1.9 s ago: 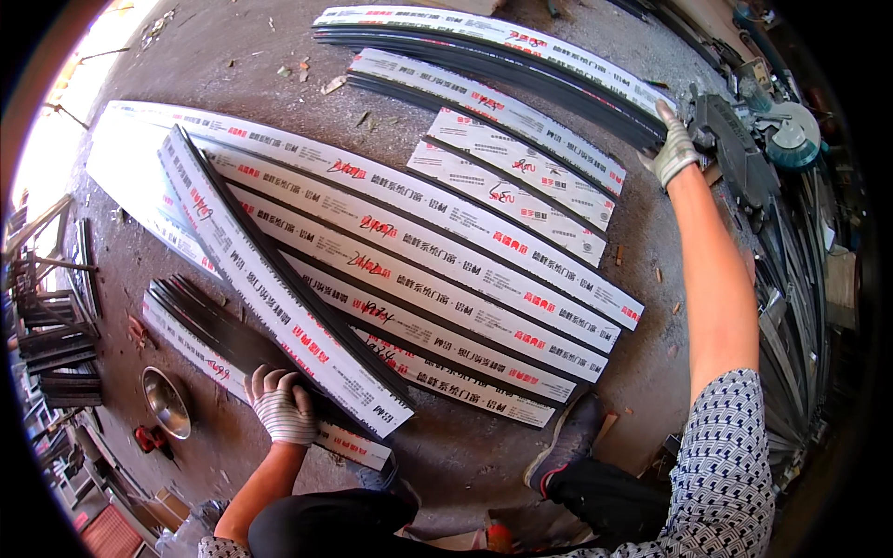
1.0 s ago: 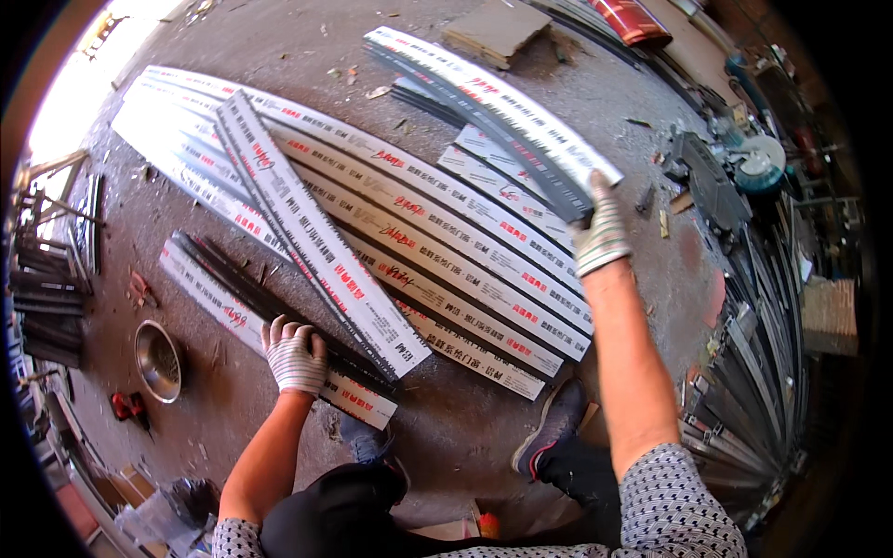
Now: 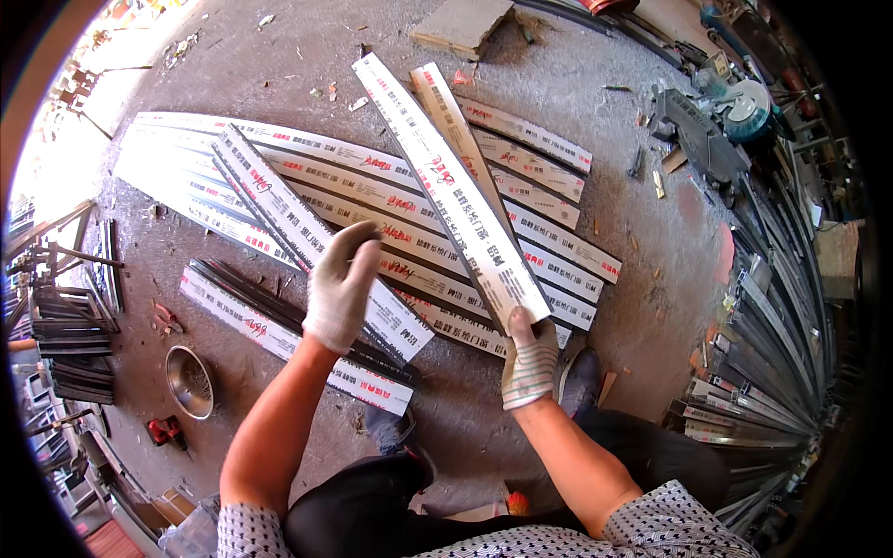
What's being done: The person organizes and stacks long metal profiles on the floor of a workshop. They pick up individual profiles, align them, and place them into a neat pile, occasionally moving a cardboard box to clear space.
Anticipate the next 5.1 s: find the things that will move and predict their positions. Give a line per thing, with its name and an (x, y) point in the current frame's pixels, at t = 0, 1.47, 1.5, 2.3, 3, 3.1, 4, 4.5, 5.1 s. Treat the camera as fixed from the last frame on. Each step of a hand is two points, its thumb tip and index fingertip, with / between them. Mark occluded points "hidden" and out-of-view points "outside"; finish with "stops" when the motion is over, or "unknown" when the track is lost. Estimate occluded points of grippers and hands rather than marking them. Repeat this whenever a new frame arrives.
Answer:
bundle of short film-wrapped metal profiles: (449, 181) (210, 372) (213, 379) (257, 359) (259, 361) (259, 361) (268, 367) stops
left hand: (373, 245)/(374, 228) (229, 374)/(230, 369) (232, 377)/(231, 376) (298, 376)/(264, 394) (304, 378)/(265, 394) (303, 377)/(265, 393) (293, 401)/(303, 400) (302, 399)/(304, 400) (299, 395)/(307, 398)
right hand: (521, 312)/(519, 304) (329, 422)/(326, 399) (326, 422)/(322, 402) (359, 414)/(357, 422) (366, 419)/(367, 425) (365, 418)/(367, 424) (357, 437)/(360, 395) (356, 436)/(362, 393) (361, 427)/(365, 389)

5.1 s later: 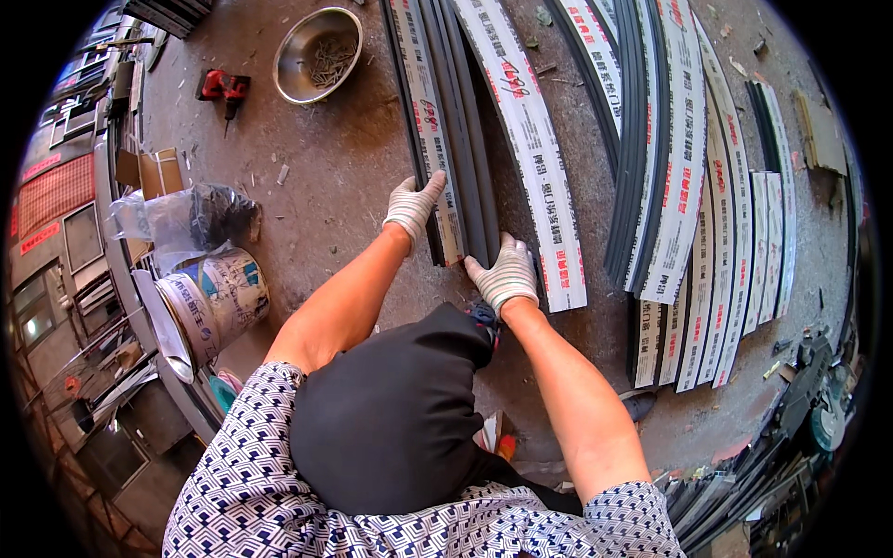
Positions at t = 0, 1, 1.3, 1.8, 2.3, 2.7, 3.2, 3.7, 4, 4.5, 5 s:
bundle of short film-wrapped metal profiles: (446, 119) (448, 104) (446, 100) (435, 106) (435, 115) stops
left hand: (443, 173)/(440, 181) (464, 186)/(440, 180) (455, 179)/(442, 181) (430, 174)/(404, 164) (497, 190)/(448, 170) (481, 187)/(448, 176) (456, 185)/(456, 176) (463, 184)/(455, 175) (464, 183)/(450, 175) (465, 181)/(452, 173) (470, 178)/(450, 174)
right hand: (471, 263)/(507, 234) (478, 262)/(507, 235) (478, 264)/(507, 236) (478, 262)/(507, 235) (476, 263)/(506, 235) (480, 287)/(510, 257) (492, 293)/(513, 268) (493, 290)/(513, 268) (492, 289)/(513, 267) (474, 267)/(516, 242) (450, 269)/(499, 236)

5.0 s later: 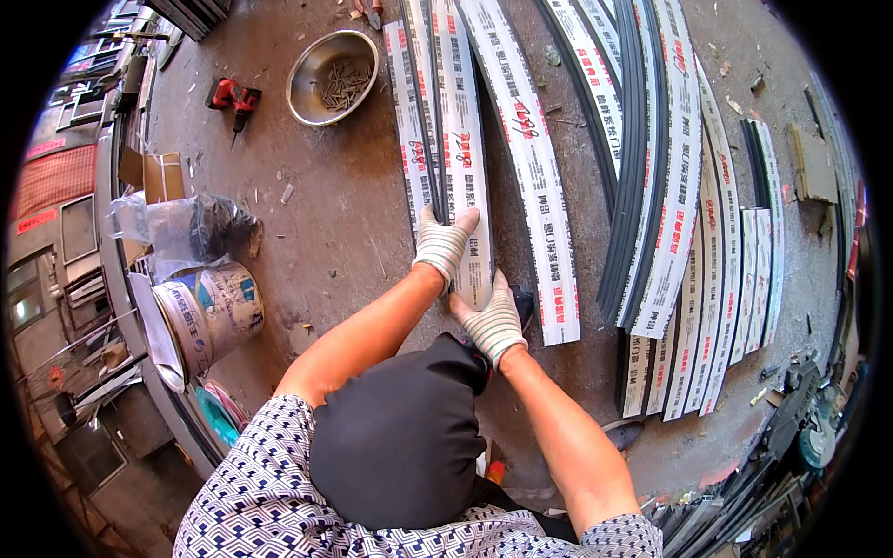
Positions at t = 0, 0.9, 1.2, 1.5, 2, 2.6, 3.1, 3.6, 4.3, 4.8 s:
bundle of short film-wrapped metal profiles: (449, 151) (423, 139) (423, 147) (421, 144) (416, 145) (406, 150) (393, 142) (398, 160) stops
left hand: (473, 212)/(454, 206) (422, 207)/(434, 212) (446, 207)/(415, 197) (450, 225)/(409, 214) (447, 224)/(410, 220) (448, 222)/(406, 217) (443, 230)/(391, 216) (394, 279)/(412, 264) (270, 310)/(277, 297) (115, 403)/(114, 363)
right hand: (449, 299)/(497, 269) (429, 307)/(474, 246) (431, 306)/(464, 252) (434, 316)/(454, 267) (440, 318)/(462, 285) (496, 364)/(508, 346) (539, 420)/(549, 414) (559, 428)/(576, 418) (499, 514)/(531, 480) (518, 531)/(544, 507)

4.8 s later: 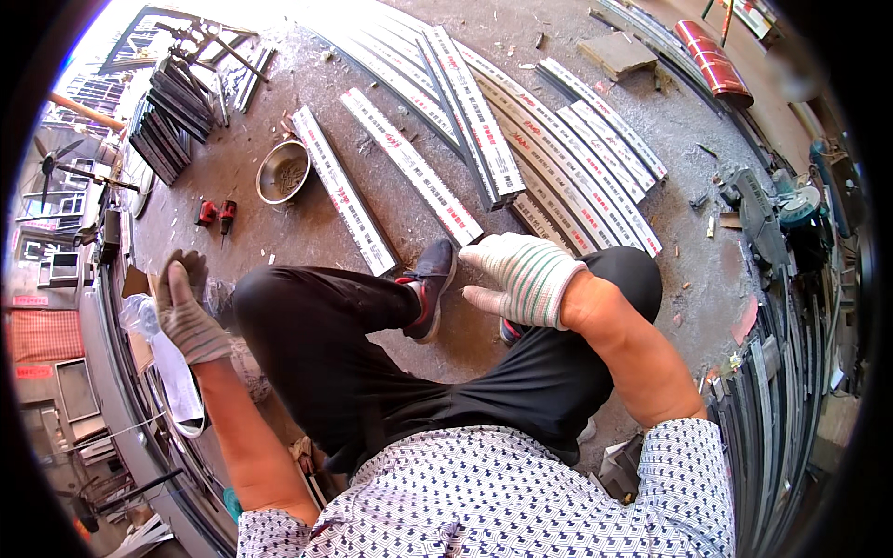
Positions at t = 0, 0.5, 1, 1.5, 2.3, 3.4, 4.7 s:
left hand: (172, 266)/(177, 253) (209, 134)/(219, 118) (305, 159)/(307, 159) (331, 218)/(328, 204) (351, 230)/(348, 216) (352, 229)/(348, 214) (347, 232)/(342, 221)
right hand: (471, 290)/(480, 266) (480, 277)/(485, 247) (494, 227)/(498, 204) (430, 217)/(439, 202) (439, 223)/(445, 203) (472, 200)/(486, 184) (487, 185)/(530, 146)

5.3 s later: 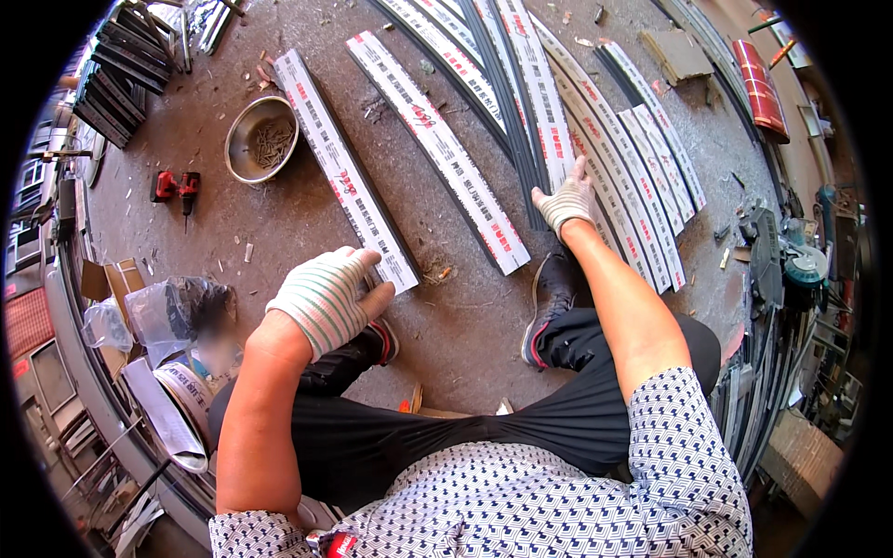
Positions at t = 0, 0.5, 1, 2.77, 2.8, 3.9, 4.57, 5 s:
long film-wrapped metal profiles with red writing: (541, 86) (543, 83) (539, 78) (438, 121) (440, 122) (457, 112) (430, 114) (432, 103)
left hand: (383, 289)/(372, 267) (386, 290)/(373, 269) (388, 293)/(376, 266) (397, 301)/(378, 279) (397, 301)/(379, 279) (411, 284)/(391, 267) (409, 304)/(391, 288) (409, 302)/(386, 286)
right hand: (537, 192)/(588, 157) (537, 194)/(587, 159) (536, 196)/(587, 161) (499, 235)/(531, 194) (499, 234)/(533, 193) (504, 225)/(544, 183) (493, 233)/(529, 192) (494, 227)/(535, 189)

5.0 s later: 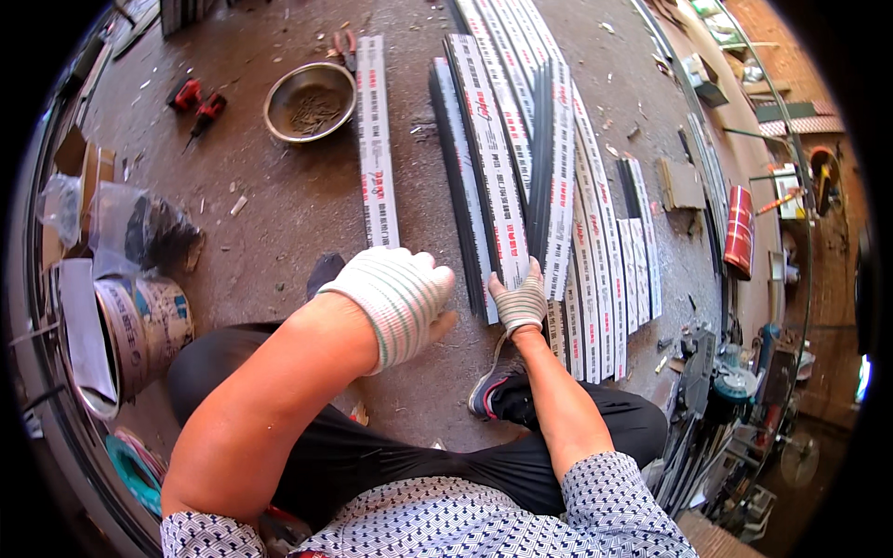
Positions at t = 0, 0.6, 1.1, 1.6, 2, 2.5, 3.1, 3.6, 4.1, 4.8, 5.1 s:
long film-wrapped metal profiles with red writing: (491, 151) (593, 146) (599, 160) (577, 158) (573, 163) (573, 173) stops
stack of dark metal profiles with white film: (460, 181) (460, 181) (460, 181) (460, 181) (460, 181) (460, 181) (463, 180) (483, 178) (511, 160) (505, 164) (501, 164)
right hand: (492, 278)/(537, 259) (561, 242)/(599, 244) (564, 247)/(601, 250) (548, 244)/(586, 244) (539, 249)/(587, 243) (496, 245)/(539, 217) (469, 276)/(513, 249) (479, 267)/(512, 245) (496, 246)/(538, 226) (494, 255)/(533, 234) (493, 257)/(532, 237)

